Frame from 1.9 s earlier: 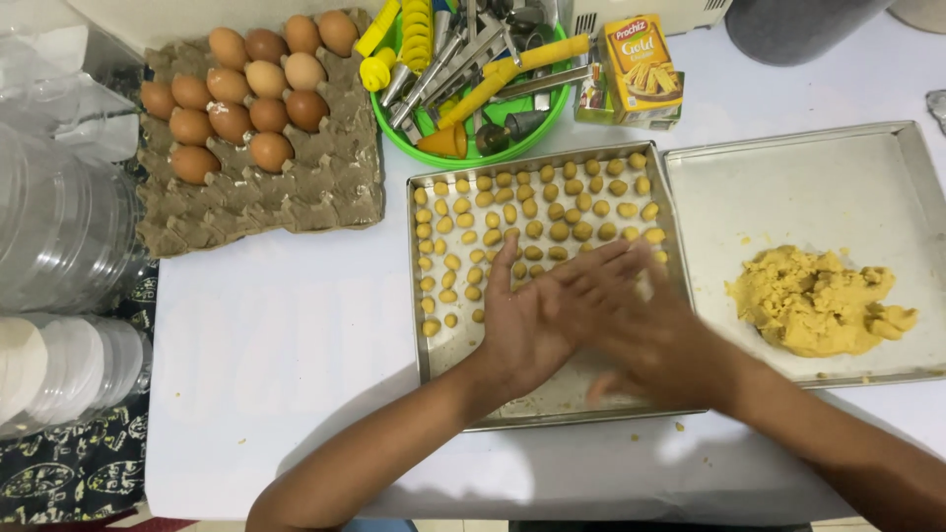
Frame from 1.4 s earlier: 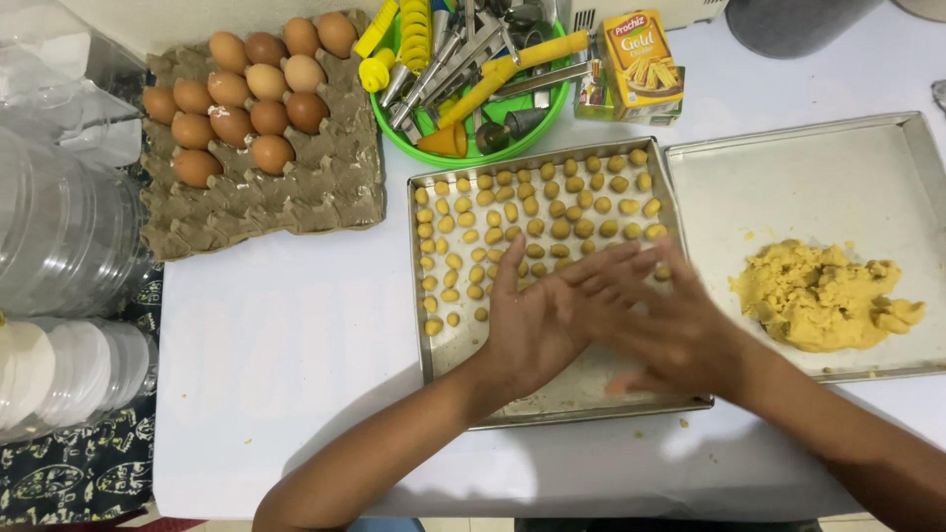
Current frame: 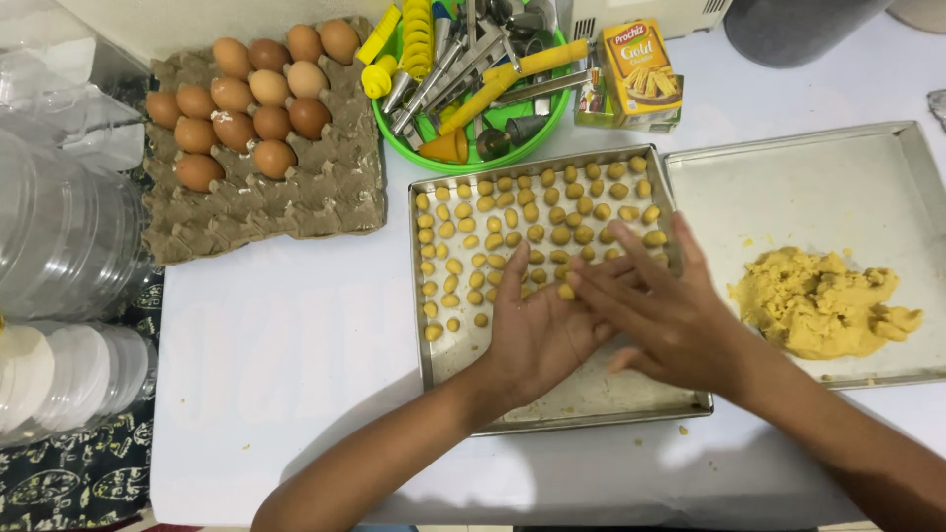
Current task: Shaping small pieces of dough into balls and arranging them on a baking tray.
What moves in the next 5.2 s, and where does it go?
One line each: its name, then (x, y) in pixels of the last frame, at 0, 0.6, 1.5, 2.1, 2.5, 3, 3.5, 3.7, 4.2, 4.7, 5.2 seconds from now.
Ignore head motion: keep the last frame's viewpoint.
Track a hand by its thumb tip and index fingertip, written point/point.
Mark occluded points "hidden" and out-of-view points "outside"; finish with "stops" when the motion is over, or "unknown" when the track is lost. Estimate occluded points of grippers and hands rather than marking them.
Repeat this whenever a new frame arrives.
small yellow dough ball: (566, 291) (555, 319) (566, 305) (568, 298) (570, 294) (572, 289) (576, 295) (578, 297) (571, 305) (565, 313) (558, 320)
left hand: (527, 239)/(635, 259) (525, 236)/(637, 259) (527, 242)/(624, 258) (521, 237)/(635, 256) (519, 235)/(635, 253) (523, 240)/(626, 249) (513, 237)/(629, 250) (521, 236)/(627, 251) (515, 236)/(627, 251) (516, 234)/(628, 247) (517, 239)/(615, 252)
right hand: (599, 375)/(574, 281) (613, 402)/(562, 321) (598, 385)/(569, 287) (624, 436)/(571, 357) (643, 401)/(595, 331) (595, 366)/(569, 267) (589, 433)/(542, 346) (629, 363)/(588, 286) (606, 402)/(554, 311) (647, 418)/(586, 336) (583, 341)/(575, 293)

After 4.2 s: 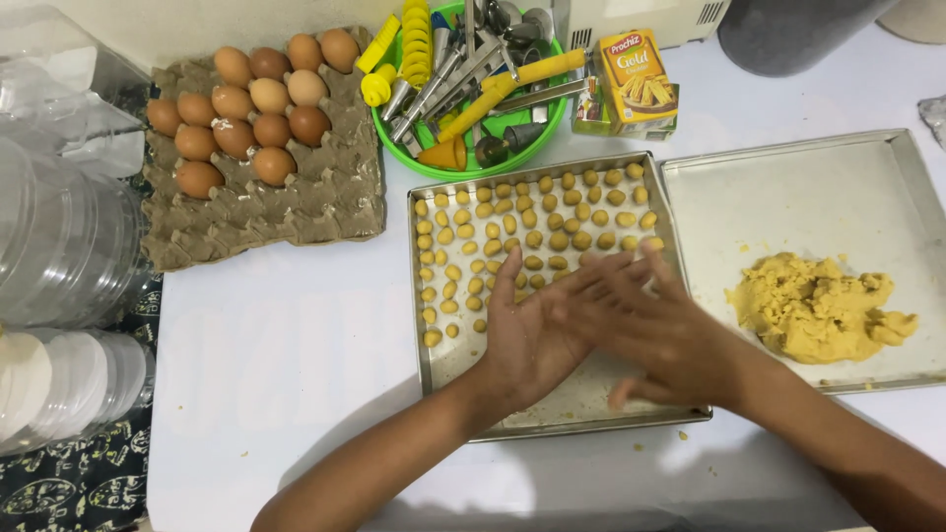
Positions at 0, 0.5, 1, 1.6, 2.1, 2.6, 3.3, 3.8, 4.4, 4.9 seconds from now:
small yellow dough ball: (576, 313) (569, 321) (562, 328) (642, 256) (665, 291) (656, 299) stops
left hand: (518, 243)/(630, 259) (519, 242)/(632, 254) (520, 246)/(618, 259) (502, 246)/(603, 244) (491, 247)/(583, 242) stops
right hand: (611, 411)/(558, 318) (653, 427)/(590, 344) (587, 349)/(578, 300) (654, 283)/(653, 245) (675, 306)/(661, 296) (681, 301)/(656, 299) (838, 237)/(836, 224) (819, 264)/(821, 260) stops

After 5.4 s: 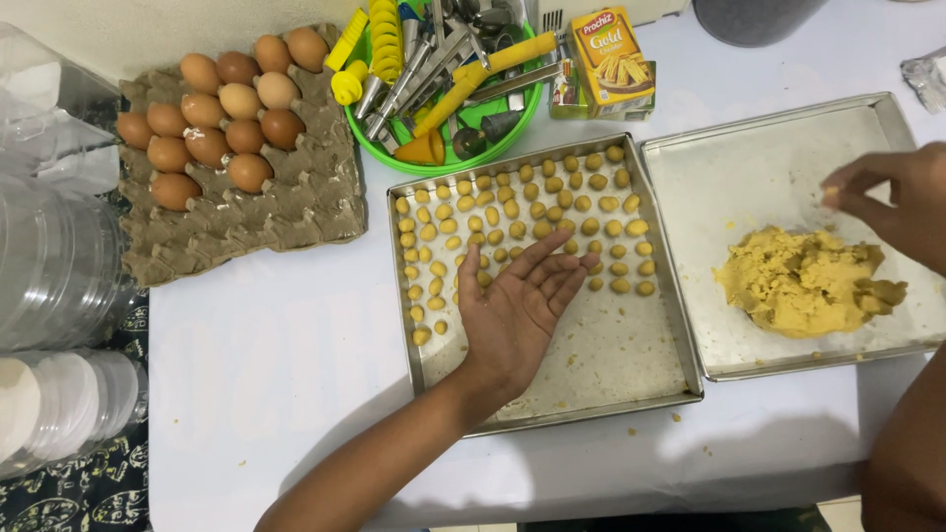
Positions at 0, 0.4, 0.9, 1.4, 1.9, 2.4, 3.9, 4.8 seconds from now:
small yellow dough ball: (829, 194) (763, 226) (668, 273) (556, 328) stops
small rough dough piece: hidden hidden hidden hidden hidden hidden (775, 222) (725, 217)
left hand: (475, 242)/(566, 234) (503, 242)/(592, 243) (517, 241)/(617, 251) (513, 241)/(612, 252) (507, 239)/(605, 247) stops
right hand: (824, 194)/(828, 184) (630, 276)/(628, 275) (572, 336)/(550, 331) (595, 314)/(584, 313) (832, 229)/(818, 211) (811, 244)/(823, 238) (795, 209)/(785, 202) (740, 223)/(737, 221)

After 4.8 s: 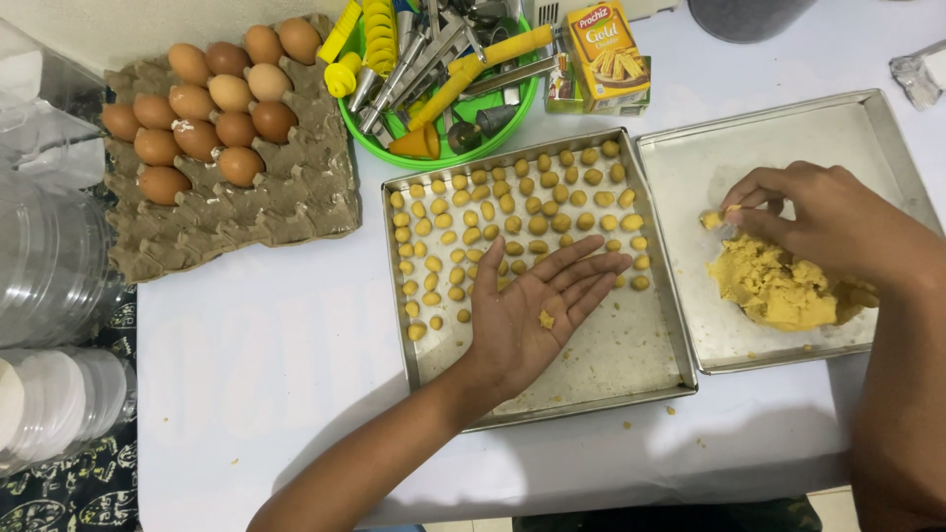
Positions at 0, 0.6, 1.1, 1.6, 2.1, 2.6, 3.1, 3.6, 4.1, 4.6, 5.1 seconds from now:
small yellow dough ball: (547, 319) (548, 319) (549, 315) hidden hidden hidden (560, 304) (562, 306) (563, 307) (562, 301) hidden
right hand: (732, 218)/(729, 217) (754, 180)/(763, 162) (571, 311)/(567, 322) (560, 363)/(539, 320) (576, 380)/(557, 335) (567, 367)/(549, 300) (573, 328)/(572, 290) (576, 325)/(572, 273) (568, 316)/(561, 273) (580, 306)/(561, 278) (577, 332)/(573, 313)

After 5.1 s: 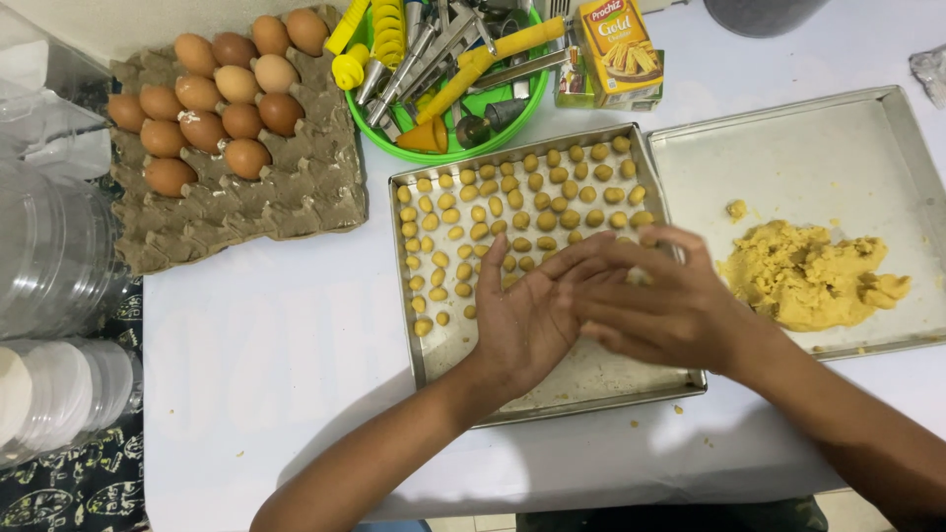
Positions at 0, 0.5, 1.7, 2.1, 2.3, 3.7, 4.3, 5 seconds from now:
left hand: (494, 235)/(605, 234) (495, 228)/(617, 230) (510, 227)/(626, 240) (511, 227)/(626, 241) (508, 226)/(624, 240) stops
right hand: (582, 331)/(578, 312) (565, 367)/(559, 308) (591, 322)/(584, 290) (581, 318)/(578, 285) (578, 309)/(584, 293) (592, 306)/(588, 286) (578, 332)/(563, 315) (583, 421)/(542, 348)

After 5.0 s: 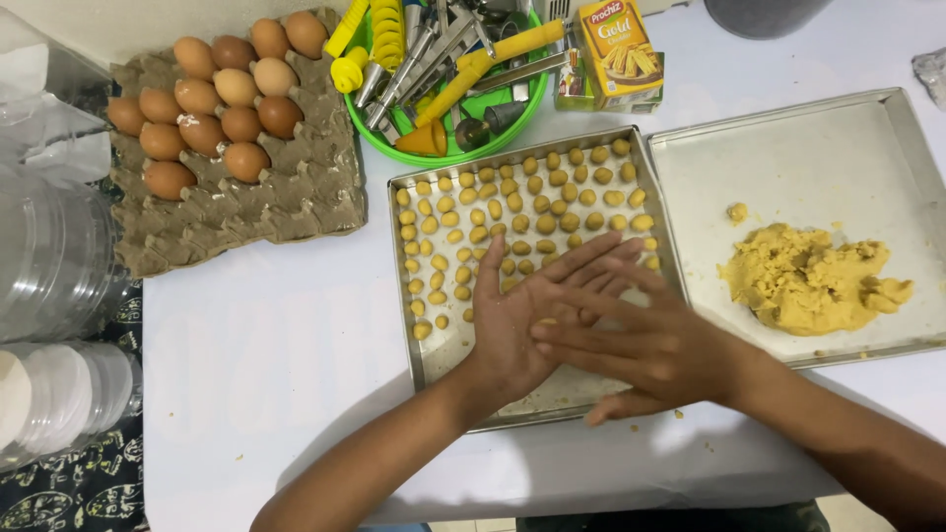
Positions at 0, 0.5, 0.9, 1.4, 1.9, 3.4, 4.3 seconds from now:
small yellow dough ball: (545, 324) (555, 298) (556, 300) (558, 302) (559, 304) (654, 196) (534, 295)
left hand: (498, 230)/(621, 238) (509, 233)/(622, 246) (504, 229)/(622, 238) (501, 228)/(616, 236) (496, 227)/(603, 232) (641, 443)/(659, 470) (641, 447)/(672, 461)
right hand: (584, 424)/(543, 350) (584, 374)/(552, 286) (569, 422)/(529, 327) (592, 399)/(552, 321) (570, 334)/(561, 288) (653, 207)/(660, 175) (572, 298)/(536, 298)

